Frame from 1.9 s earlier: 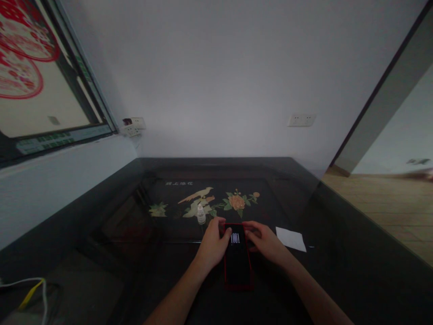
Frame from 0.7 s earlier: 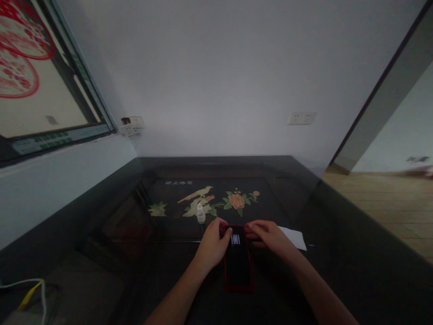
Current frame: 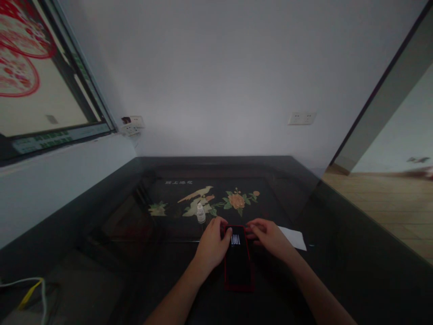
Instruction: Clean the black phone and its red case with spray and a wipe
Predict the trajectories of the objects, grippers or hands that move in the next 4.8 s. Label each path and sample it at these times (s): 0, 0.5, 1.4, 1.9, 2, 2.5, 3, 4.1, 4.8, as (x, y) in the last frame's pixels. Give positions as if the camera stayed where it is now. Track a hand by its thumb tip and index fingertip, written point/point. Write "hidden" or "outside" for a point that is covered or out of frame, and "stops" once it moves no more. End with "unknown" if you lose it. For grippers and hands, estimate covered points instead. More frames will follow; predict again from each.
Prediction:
small clear spray bottle: (201, 214) (201, 214) (200, 213) (201, 212) (201, 212) (202, 209) (220, 218) (205, 215) hidden
white spray pump top: (200, 206) (200, 206) (199, 205) (200, 205) (200, 206) (201, 203) (223, 206) (203, 208) hidden
left hand: (228, 228)/(228, 226) (231, 224)/(234, 225) (206, 212)/(193, 203) (204, 216)/(200, 209) (203, 216)/(201, 210) (207, 212)/(204, 208) (225, 219)/(224, 212) (209, 215)/(204, 213) (230, 223)/(220, 214)
right hand: (250, 226)/(246, 227) (247, 223)/(245, 225) (250, 221)/(248, 224) (255, 218)/(256, 229) (253, 220)/(256, 230) (260, 219)/(266, 230) (250, 223)/(255, 233) (244, 224)/(246, 232) (248, 221)/(249, 228)

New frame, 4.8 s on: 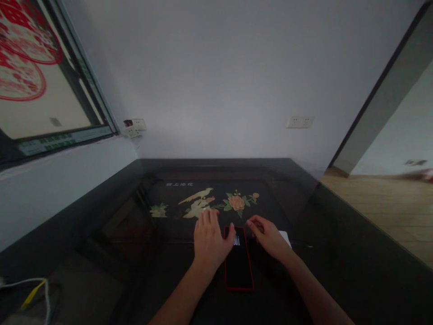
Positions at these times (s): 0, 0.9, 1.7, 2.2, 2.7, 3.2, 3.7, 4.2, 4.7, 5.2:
black phone: (239, 258) (240, 257) (238, 257) (238, 257) (239, 256) (235, 251) (240, 245) (240, 241) (241, 245) (242, 248)
red phone case: (239, 260) (240, 261) (238, 260) (238, 260) (239, 260) (235, 256) (240, 247) (240, 243) (241, 247) (241, 249)
left hand: (229, 224)/(220, 215) (247, 247)/(232, 229) (245, 246)/(232, 230) (246, 246)/(229, 226) (247, 249)/(229, 230) (244, 248)/(228, 221) (234, 221)/(234, 217) (227, 217)/(234, 216) (226, 218)/(230, 214) (224, 218)/(228, 219)
right hand: (247, 222)/(248, 229) (245, 224)/(246, 231) (245, 225)/(245, 232) (245, 226)/(245, 232) (245, 227)/(245, 233) (246, 223)/(246, 230) (242, 225)/(239, 231) (240, 229)/(236, 232) (242, 230)/(236, 235) (241, 231)/(235, 236)

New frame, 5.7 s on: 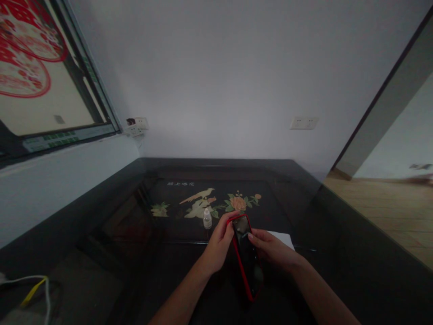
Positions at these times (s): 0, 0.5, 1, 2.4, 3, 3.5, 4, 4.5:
black phone: (248, 255) (238, 251) (244, 251) (247, 246) (244, 235) (245, 232) (245, 244) (255, 250)
red phone case: (243, 260) (232, 256) (228, 257) (240, 264) (235, 273) (235, 275) (244, 278) (246, 267)
left hand: (233, 222)/(240, 217) (233, 223)/(235, 220) (241, 233)/(232, 224) (240, 231)/(233, 227) (247, 244)/(237, 234) (251, 246)/(238, 232) (241, 226)/(259, 243) (232, 226)/(242, 233)
right hand: (247, 236)/(239, 241) (240, 234)/(233, 238) (245, 229)/(234, 240) (249, 229)/(243, 228) (253, 225)/(247, 223) (254, 218)/(249, 222) (253, 217)/(251, 221) (255, 219)/(255, 226)

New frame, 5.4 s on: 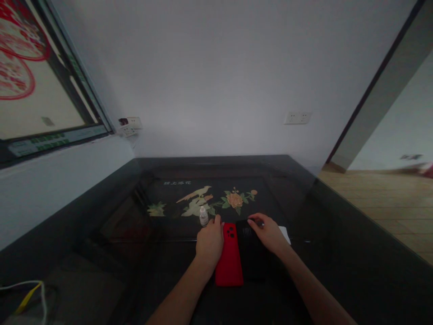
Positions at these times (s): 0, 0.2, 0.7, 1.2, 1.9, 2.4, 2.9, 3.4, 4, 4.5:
small clear spray bottle: (204, 217) (204, 217) (204, 217) (204, 217) (204, 217) (204, 217) (204, 217) (202, 216) (223, 218) (233, 232)
white spray pump top: (202, 209) (202, 209) (202, 209) (202, 209) (202, 209) (202, 209) (202, 209) (201, 209) (231, 209) (246, 226)
white wipe: (285, 234) (285, 234) (285, 234) (285, 234) (285, 234) (285, 234) (285, 234) (284, 234) (282, 235) (271, 244)
left hand: (221, 224)/(219, 224) (218, 225)/(217, 221) (214, 228)/(217, 222) (254, 254)/(247, 237) (264, 290)/(259, 265) (264, 291)/(257, 265) (213, 210)/(208, 213) (206, 220)/(198, 212) (231, 222)/(225, 219) (242, 235)/(237, 237)
right hand: (250, 220)/(249, 220) (250, 221)/(248, 220) (249, 223)/(248, 222) (249, 223)/(249, 222) (249, 222)/(249, 224) (249, 223)/(249, 224) (249, 221)/(250, 224) (254, 217)/(263, 231) (244, 218)/(244, 219) (241, 224)/(244, 228)

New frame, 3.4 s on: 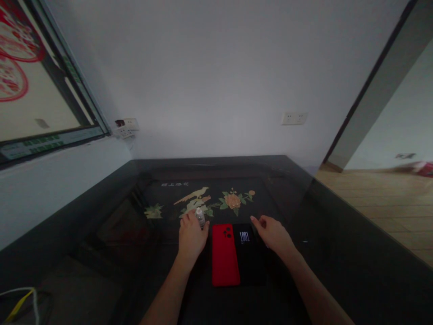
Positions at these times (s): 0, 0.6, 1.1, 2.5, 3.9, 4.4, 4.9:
small clear spray bottle: (200, 218) (221, 220) (231, 234) (229, 232) (224, 222) (205, 216) (201, 217)
white spray pump top: (199, 210) (229, 211) (244, 227) (242, 223) (254, 209) (260, 209) (260, 218)
white wipe: (282, 235) (279, 237) (267, 250) stops
left hand: (205, 221)/(196, 213) (228, 224)/(223, 221) (240, 236)/(235, 238) (237, 233)/(232, 238) (229, 225)/(227, 223) (208, 217)/(204, 215) (202, 218)/(198, 215)
right hand: (252, 218)/(261, 232) (242, 219)/(242, 221) (239, 225)/(242, 230) (242, 224)/(238, 218) (258, 206)/(257, 205) (261, 205)/(259, 204) (256, 214)/(259, 218)

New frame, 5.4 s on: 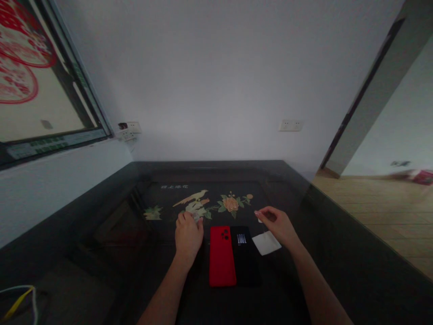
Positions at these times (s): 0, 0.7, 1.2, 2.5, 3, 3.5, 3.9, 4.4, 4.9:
small clear spray bottle: (197, 218) (222, 226) (224, 230) (224, 233) (224, 234) (226, 239) (226, 237) (226, 235) (225, 234)
white spray pump top: (260, 218) (254, 209) (247, 215) (238, 225) (237, 227) (239, 236) (239, 231) (239, 228) (236, 224)
left hand: (198, 218)/(193, 217) (228, 229)/(226, 223) (232, 234)/(231, 227) (233, 238)/(232, 229) (233, 240)/(231, 230) (236, 247)/(233, 236) (235, 243)/(233, 235) (235, 241)/(233, 233) (233, 237)/(230, 230)
right hand: (256, 214)/(258, 216) (259, 207)/(256, 205) (251, 212)/(249, 209) (238, 227)/(237, 224) (237, 231)/(235, 223) (235, 229)/(244, 238) (241, 224)/(235, 231) (235, 229)/(236, 231) (239, 228)/(235, 217)

